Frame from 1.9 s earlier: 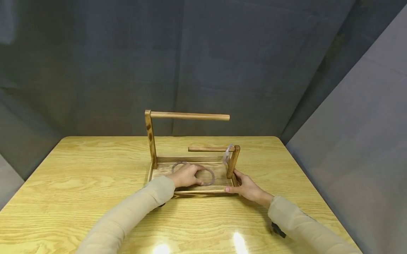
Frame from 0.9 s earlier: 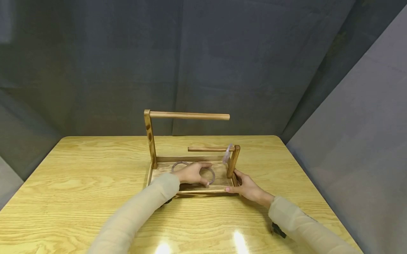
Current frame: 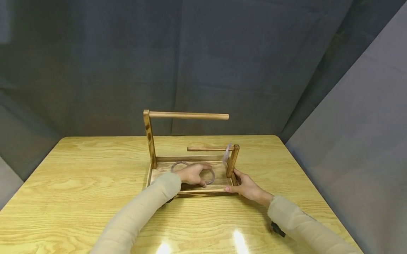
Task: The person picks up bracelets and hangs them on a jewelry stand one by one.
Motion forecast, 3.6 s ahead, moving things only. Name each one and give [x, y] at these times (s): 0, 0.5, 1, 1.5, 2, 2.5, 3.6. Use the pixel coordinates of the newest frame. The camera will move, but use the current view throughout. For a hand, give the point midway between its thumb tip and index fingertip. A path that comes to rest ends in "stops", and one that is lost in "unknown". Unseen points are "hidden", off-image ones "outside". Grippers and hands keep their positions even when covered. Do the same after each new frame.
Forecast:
translucent lavender bracelet: [205, 176] [207, 172] [207, 169] [208, 170] [203, 169] [191, 168] [180, 153]
left hand: [216, 175] [218, 170] [220, 167] [218, 168] [209, 166] [198, 163] [188, 150]

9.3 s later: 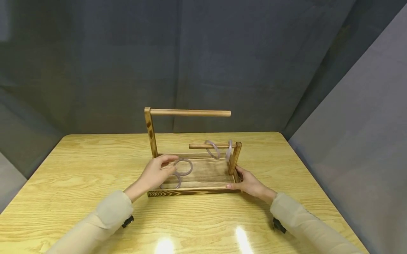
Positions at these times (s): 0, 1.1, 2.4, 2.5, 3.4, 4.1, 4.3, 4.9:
left hand: [185, 161] [166, 167] [165, 174] [165, 174] unknown
right hand: [236, 172] [239, 174] [200, 171] [197, 169] [190, 164] [194, 168] [194, 168] [188, 167]

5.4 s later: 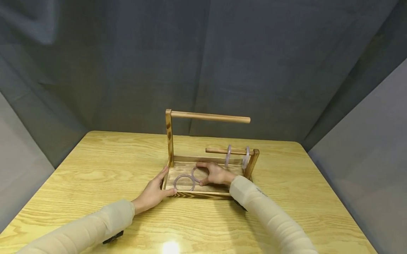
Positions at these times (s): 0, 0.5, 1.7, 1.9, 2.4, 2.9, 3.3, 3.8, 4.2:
translucent lavender bracelet: [201, 174] [201, 174] [185, 172] [183, 171] [183, 170] [189, 161] [197, 156] [215, 149] [230, 142]
right hand: [203, 172] [204, 172] [191, 167] [188, 167] [187, 167] [193, 158] [201, 153] [218, 146] [233, 139]

